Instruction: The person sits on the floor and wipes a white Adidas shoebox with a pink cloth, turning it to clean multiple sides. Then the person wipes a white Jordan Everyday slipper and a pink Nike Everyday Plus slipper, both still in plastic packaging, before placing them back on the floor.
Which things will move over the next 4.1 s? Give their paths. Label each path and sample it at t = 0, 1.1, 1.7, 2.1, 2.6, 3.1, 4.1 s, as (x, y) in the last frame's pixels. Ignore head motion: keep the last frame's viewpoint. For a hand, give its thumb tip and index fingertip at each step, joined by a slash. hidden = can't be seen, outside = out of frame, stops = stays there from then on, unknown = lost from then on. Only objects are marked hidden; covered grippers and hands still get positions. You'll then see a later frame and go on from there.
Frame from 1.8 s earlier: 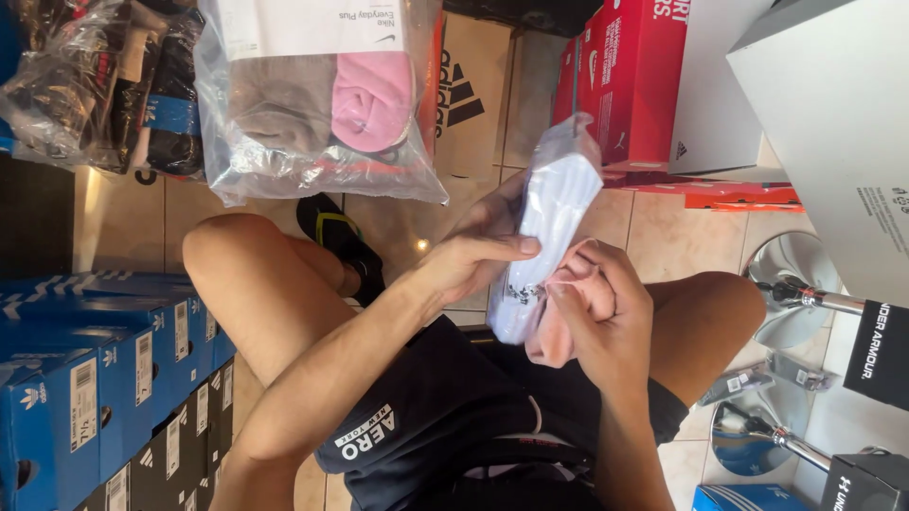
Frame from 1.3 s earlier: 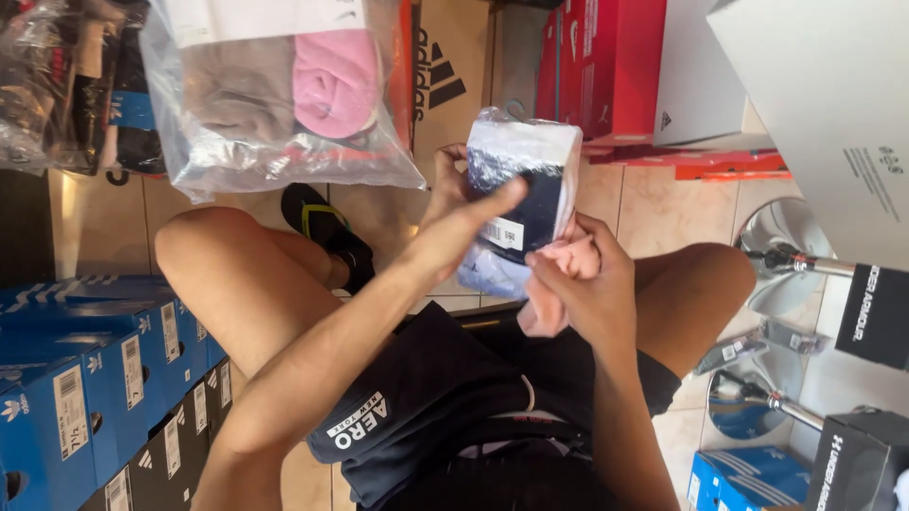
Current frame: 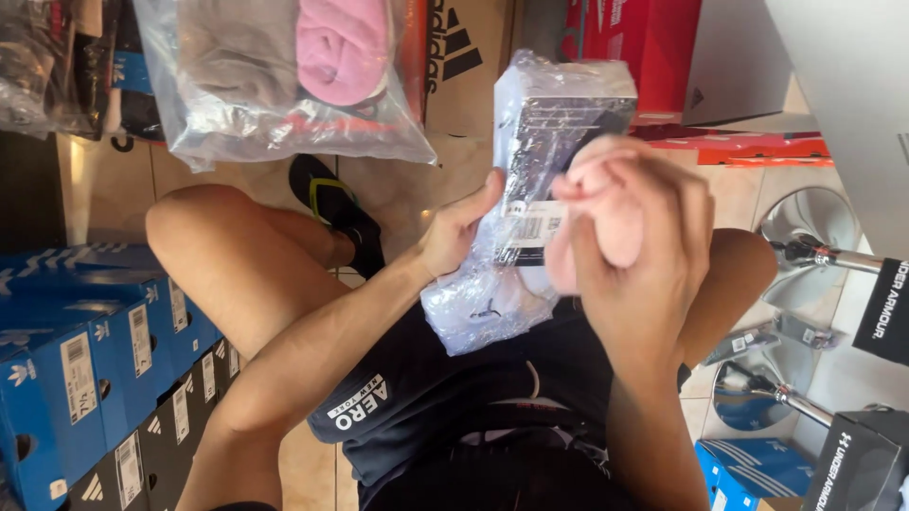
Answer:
white Jordan Everyday sock pack: (533, 206) (534, 177) (534, 181) (488, 187) (712, 145) outside outside
pink cloth: (596, 213) (512, 324) (591, 271) (583, 273) (550, 249) (554, 240) (552, 229)
left hand: (494, 175)/(540, 178) (480, 155)/(504, 138) (481, 140)/(527, 138) (466, 139)/(507, 146) (723, 316)/(862, 118) outside outside
right hand: (586, 220)/(598, 178) (503, 325)/(496, 318) (575, 263)/(582, 245) (568, 273)/(573, 251) (544, 246)/(542, 238) (554, 249)/(544, 247) (553, 234)/(549, 227)

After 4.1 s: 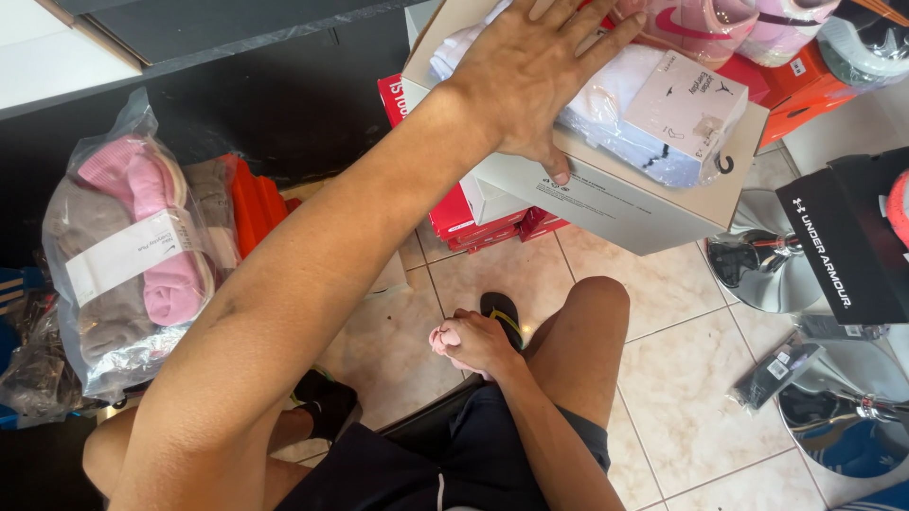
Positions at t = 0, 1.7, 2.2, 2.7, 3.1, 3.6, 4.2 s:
white Jordan Everyday sock pack: (618, 97) (573, 61) (576, 63) (537, 65) stops
pink cloth: (447, 342) (625, 319) (539, 340) (488, 352) (460, 359) (463, 367) (463, 368)
pink and brown Nike sock pack: (131, 253) (131, 253) (131, 253) (131, 253) (131, 253) (151, 241) (136, 244)
left hand: (563, 186)/(642, 20) (527, 136)/outside (519, 144)/(519, 46) (457, 182)/(357, 28) (169, 294)/(38, 278) (116, 284)/(89, 300) (105, 246)/(97, 252)
right hand: (447, 346)/(446, 341) (656, 309)/(685, 294) unknown

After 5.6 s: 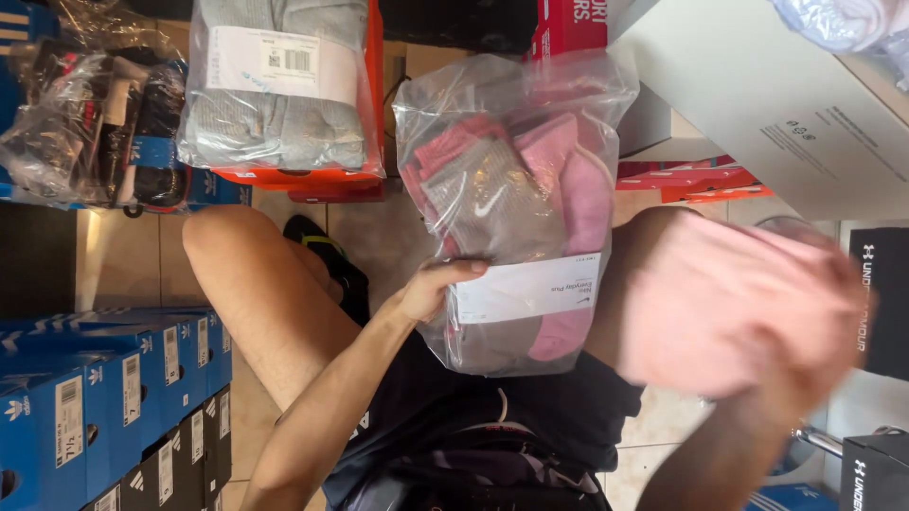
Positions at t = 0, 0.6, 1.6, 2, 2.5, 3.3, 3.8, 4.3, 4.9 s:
pink cloth: (724, 305) (441, 244) (485, 271) (564, 272) (662, 386) (754, 417) (664, 496) (649, 333) (528, 314)
pink and brown Nike sock pack: (511, 220) (497, 176) (455, 166) (442, 159) (507, 351) (643, 324) (598, 320) (568, 283) (569, 294)
left hand: (482, 270)/(495, 266) (456, 230)/(482, 220) (432, 190)/(419, 176) (430, 196)/(424, 176) (500, 343)/(484, 338) (519, 304)/(499, 341) (575, 348)/(551, 281) (528, 345)/(528, 271) (525, 345)/(524, 274)
right hand: (730, 317)/(798, 241) (475, 228)/(457, 216) (493, 255)/(485, 247) (576, 267)/(592, 249) (674, 376)/(631, 287) (755, 376)/(741, 377) (648, 438)/(648, 422) (660, 340)/(674, 294) (540, 301)/(537, 287)

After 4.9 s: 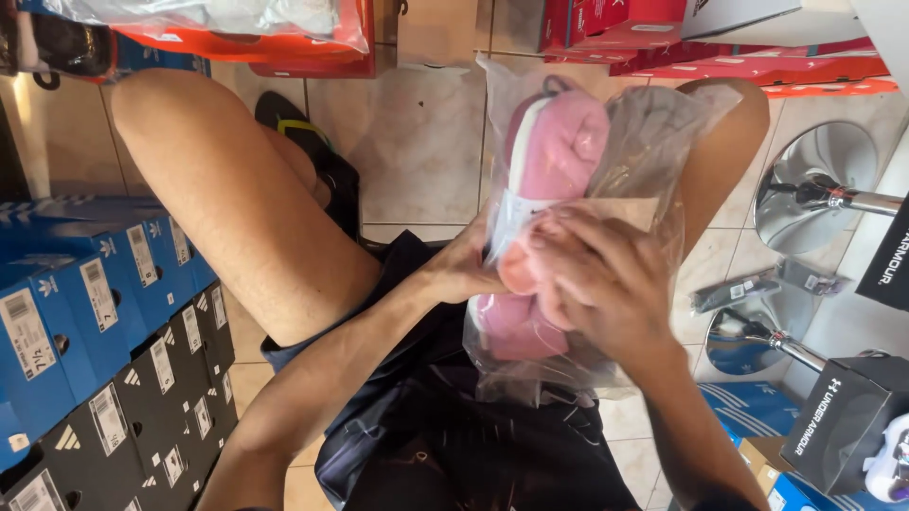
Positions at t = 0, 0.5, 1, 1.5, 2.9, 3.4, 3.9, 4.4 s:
pink cloth: (537, 267) (618, 251) (595, 248) (696, 207) (455, 229) (357, 198) (403, 186) (377, 191)
pink and brown Nike sock pack: (585, 227) (597, 239) (603, 239) (611, 244) (552, 118) (511, 100) (507, 118) (510, 122)
left hand: (527, 285)/(534, 198) (516, 290)/(523, 187) (524, 298)/(541, 201) (557, 313)/(578, 227) (465, 184)/(461, 118) (469, 195)/(479, 157) (437, 180)/(450, 140) (454, 190)/(455, 158)
right hand: (554, 250)/(553, 235) (618, 242)/(621, 221) (607, 236)/(618, 213) (695, 201)/(695, 184) (519, 209)/(484, 187) (397, 172)/(362, 105) (446, 200)/(410, 161) (427, 196)/(391, 165)

